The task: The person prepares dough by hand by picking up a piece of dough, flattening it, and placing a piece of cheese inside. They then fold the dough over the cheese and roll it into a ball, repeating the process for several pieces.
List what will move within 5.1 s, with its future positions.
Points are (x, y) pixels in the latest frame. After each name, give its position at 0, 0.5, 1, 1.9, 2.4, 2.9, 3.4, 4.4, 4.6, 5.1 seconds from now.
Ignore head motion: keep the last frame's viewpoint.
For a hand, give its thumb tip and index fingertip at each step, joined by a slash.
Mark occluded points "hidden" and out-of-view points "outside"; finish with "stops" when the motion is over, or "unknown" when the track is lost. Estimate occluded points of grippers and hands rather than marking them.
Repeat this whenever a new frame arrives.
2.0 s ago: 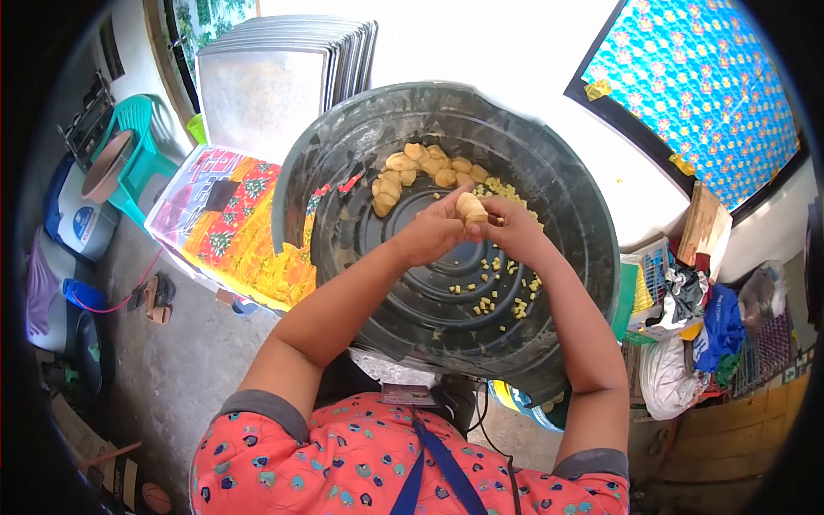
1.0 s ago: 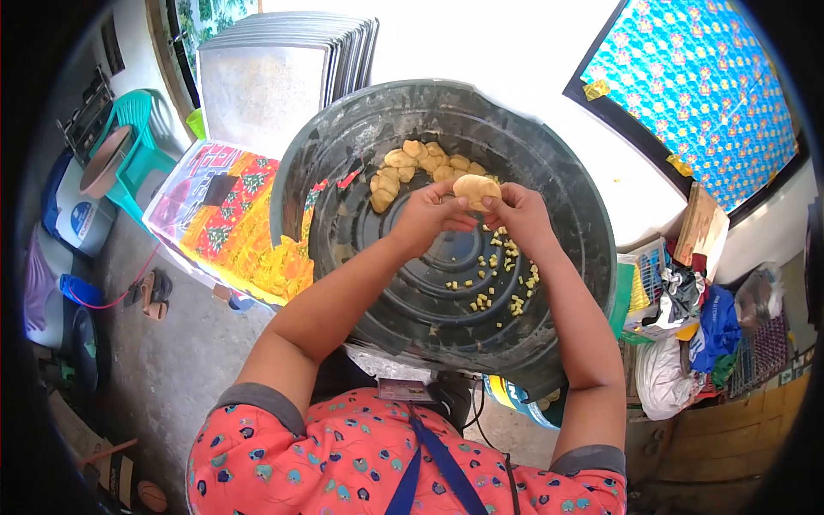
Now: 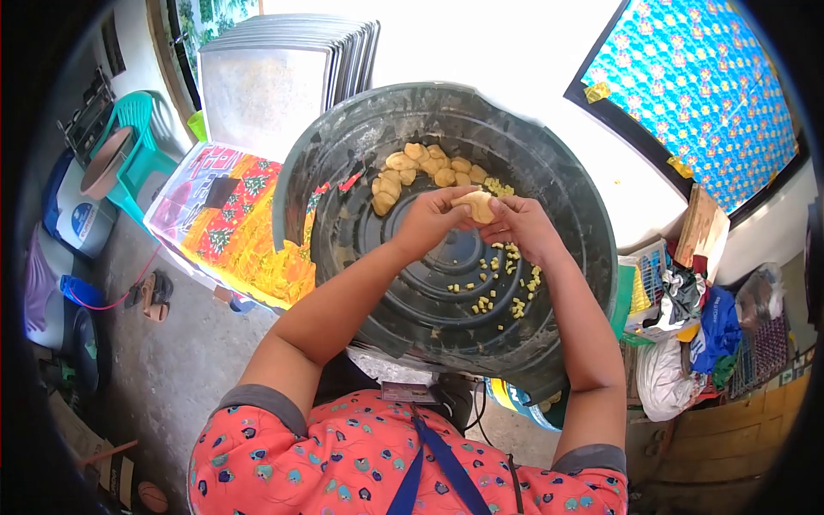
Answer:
tan dough piece: (475, 205) (477, 200) (473, 198) (481, 205) (476, 219) (468, 207) (477, 221) (651, 323) hidden hidden
left hand: (472, 206)/(477, 188) (472, 204)/(483, 194) (471, 208)/(484, 200) (468, 200)/(478, 192) (476, 216)/(481, 212) (475, 214)/(478, 201) (471, 211)/(478, 197) (405, 276)/(409, 246) (397, 274)/(398, 247) (395, 281)/(393, 255)
right hand: (489, 201)/(482, 210) (474, 219)/(491, 204) (478, 218)/(482, 198) (488, 211)/(487, 196) (486, 207)/(480, 201) (477, 228)/(480, 213) (478, 231)/(475, 211) (648, 322)/(655, 314) (643, 267)/(667, 226) (560, 231)/(576, 204)

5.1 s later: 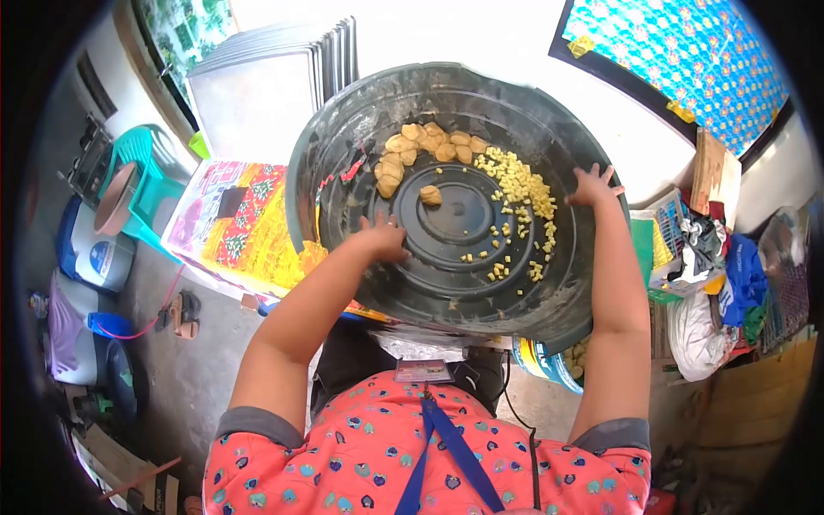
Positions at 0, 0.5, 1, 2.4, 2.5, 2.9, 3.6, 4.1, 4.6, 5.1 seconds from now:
tan dough piece: (430, 196) (438, 199) (446, 170) (482, 181) (485, 183) (488, 181) (453, 180) (454, 184) (462, 183) (472, 192)
left hand: (408, 258)/(403, 234) (435, 201)/(445, 188) (448, 162)/(451, 169) (474, 180)/(484, 173) (477, 183)/(485, 174) (477, 178)/(485, 174) (445, 174)/(449, 170) (446, 175)/(449, 171) (459, 179)/(457, 177) (469, 190)/(476, 185)
right hand: (565, 187)/(578, 158) (585, 183)/(607, 161) (562, 179)/(578, 154) (491, 182)/(486, 176) (490, 186)/(485, 179) (498, 183)/(489, 171) (526, 207)/(522, 196) (511, 217)/(516, 209) (478, 181)/(483, 176) (481, 203)/(491, 194)

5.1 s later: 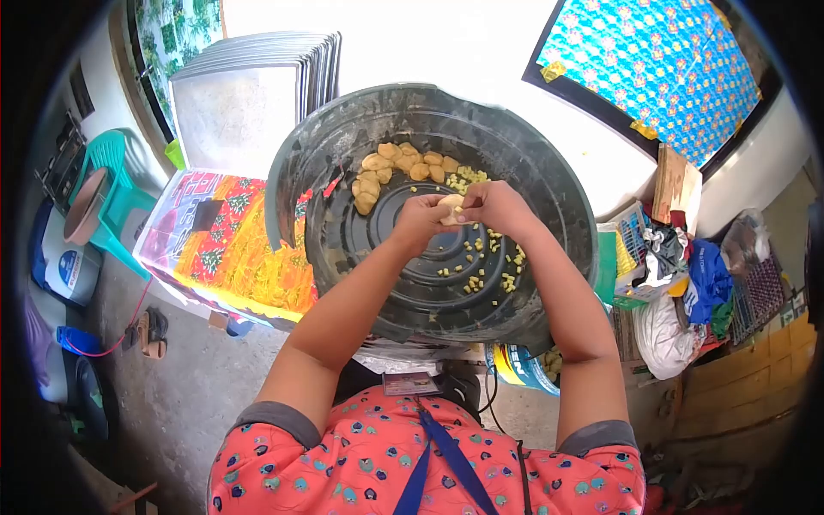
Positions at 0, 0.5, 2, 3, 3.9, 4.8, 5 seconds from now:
tan dough piece: (452, 209) (454, 208) (446, 207) (442, 207) (456, 200) (457, 189) (453, 192)
left hand: (451, 206)/(456, 202) (454, 207)/(462, 200) (451, 208)/(448, 200) (443, 201)/(439, 198) (445, 195)/(458, 189) (450, 194)/(454, 177) (452, 201)/(449, 179)
right hand: (463, 219)/(471, 210) (462, 211)/(469, 196) (455, 201)/(456, 196) (459, 207)/(449, 203) (459, 210)/(463, 200) (465, 196)/(461, 184) (462, 203)/(454, 191)

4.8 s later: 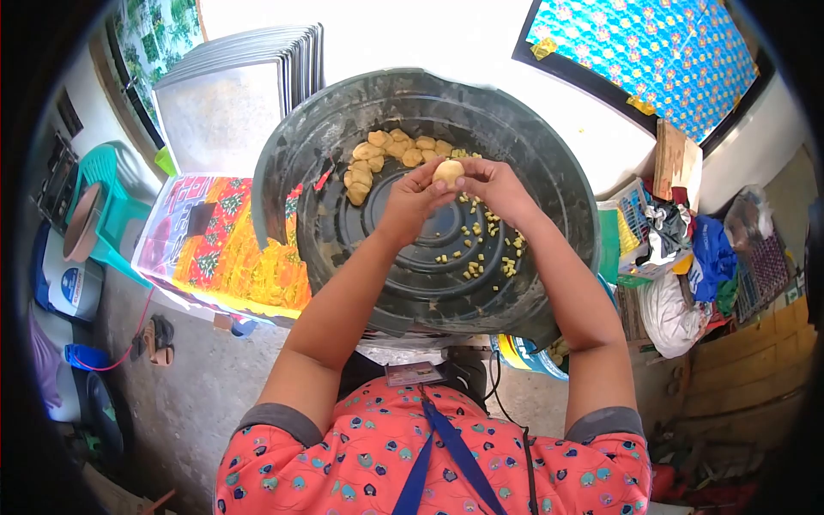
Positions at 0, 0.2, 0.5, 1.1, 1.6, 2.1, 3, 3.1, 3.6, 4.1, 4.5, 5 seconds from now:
tan dough piece: (357, 193) (357, 193) (357, 193) (357, 193) (357, 193) (357, 193) (357, 193) (357, 193) (357, 193) (362, 174) (418, 161) (425, 179)
left hand: (441, 180)/(445, 162) (444, 186)/(439, 164) (444, 178)/(450, 169) (449, 187)/(451, 176) (443, 182)/(454, 179) (428, 172)/(449, 164) (458, 204)/(449, 175) (450, 174)/(436, 164) (423, 66)/(436, 53) (368, 196)/(358, 168) (423, 153)/(424, 150) (431, 174)/(425, 164)
right hand: (457, 181)/(452, 169) (454, 188)/(445, 176) (457, 179)/(453, 159) (451, 193)/(447, 175) (458, 197)/(448, 176) (448, 191)/(445, 171) (641, 231)/(642, 229) (631, 200)/(660, 167) (485, 140)/(489, 130) (525, 156)/(534, 152) (522, 196)/(521, 193) (439, 170)/(440, 175)

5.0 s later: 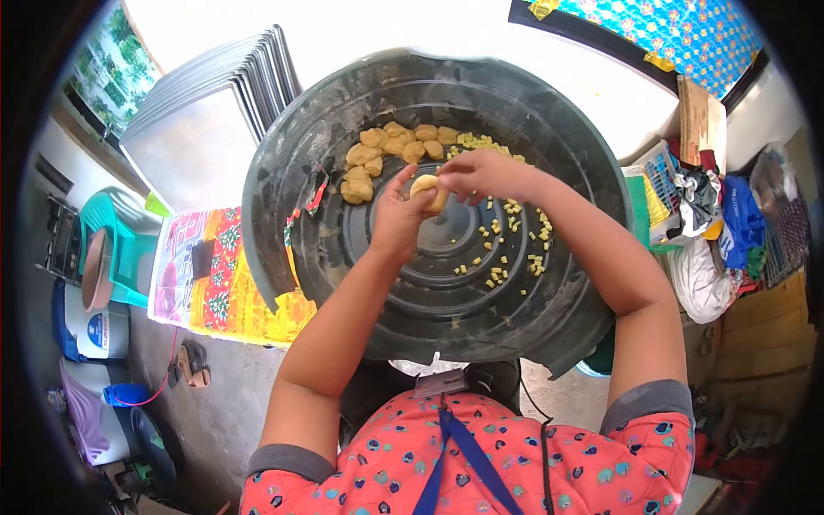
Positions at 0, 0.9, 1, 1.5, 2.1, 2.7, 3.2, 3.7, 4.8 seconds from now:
tan dough piece: (427, 193) (450, 206) (448, 209) (437, 209) (430, 208) (425, 206) (430, 210) (429, 215) (438, 206)
left hand: (433, 188)/(425, 173) (439, 207)/(438, 194) (438, 204)/(439, 198) (426, 205)/(426, 205) (421, 203)/(421, 202) (415, 202)/(415, 201) (421, 207)/(426, 201) (421, 206)/(431, 201) (435, 211)/(440, 194)
right hand: (442, 185)/(445, 185) (461, 201)/(462, 207) (460, 206)/(459, 209) (534, 179)/(524, 175) (513, 192)/(518, 184) (504, 163)/(508, 157) (441, 215)/(441, 206) (437, 225)/(442, 214) (448, 202)/(452, 183)

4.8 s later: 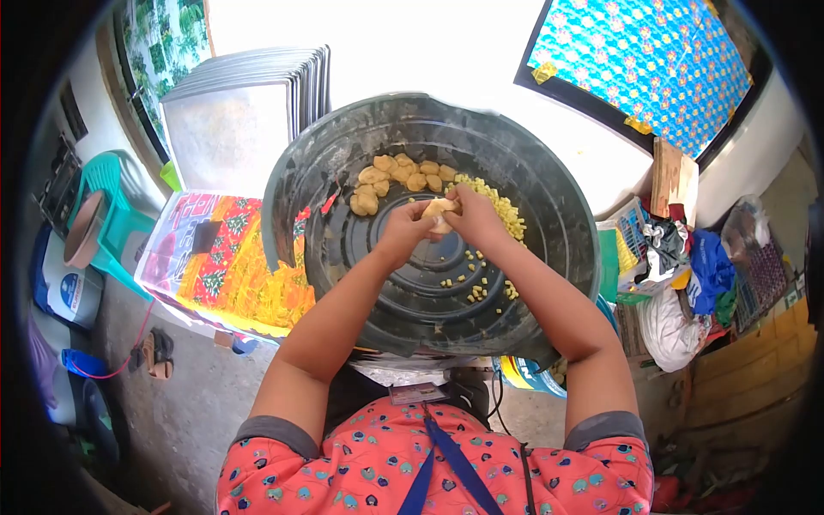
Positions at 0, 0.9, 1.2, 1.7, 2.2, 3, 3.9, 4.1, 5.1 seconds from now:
tan dough piece: (439, 215) (443, 198) (436, 206) (448, 215) (445, 208) (627, 283) hidden hidden hidden
tan dough piece: (364, 194) (364, 194) (364, 194) (364, 194) (364, 194) (364, 194) (364, 194) (367, 190) (425, 176)
tan dough piece: (363, 206) (363, 206) (363, 206) (363, 206) (363, 206) (363, 206) (363, 206) (375, 210) (475, 242)
left hand: (437, 218)/(442, 207) (435, 208)/(437, 190) (436, 212)/(436, 206) (431, 206)/(436, 208) (437, 214)/(441, 211) (440, 217)/(429, 190) (386, 233)/(373, 206) (378, 209)/(360, 190) (416, 171)/(432, 172)
right hand: (448, 212)/(453, 199) (443, 215)/(447, 206) (449, 213)/(447, 210) (452, 215)/(449, 207) (449, 216)/(446, 205) (631, 279)/(632, 274) (523, 193)/(536, 160) (532, 182)/(549, 153) (475, 204)/(474, 175)

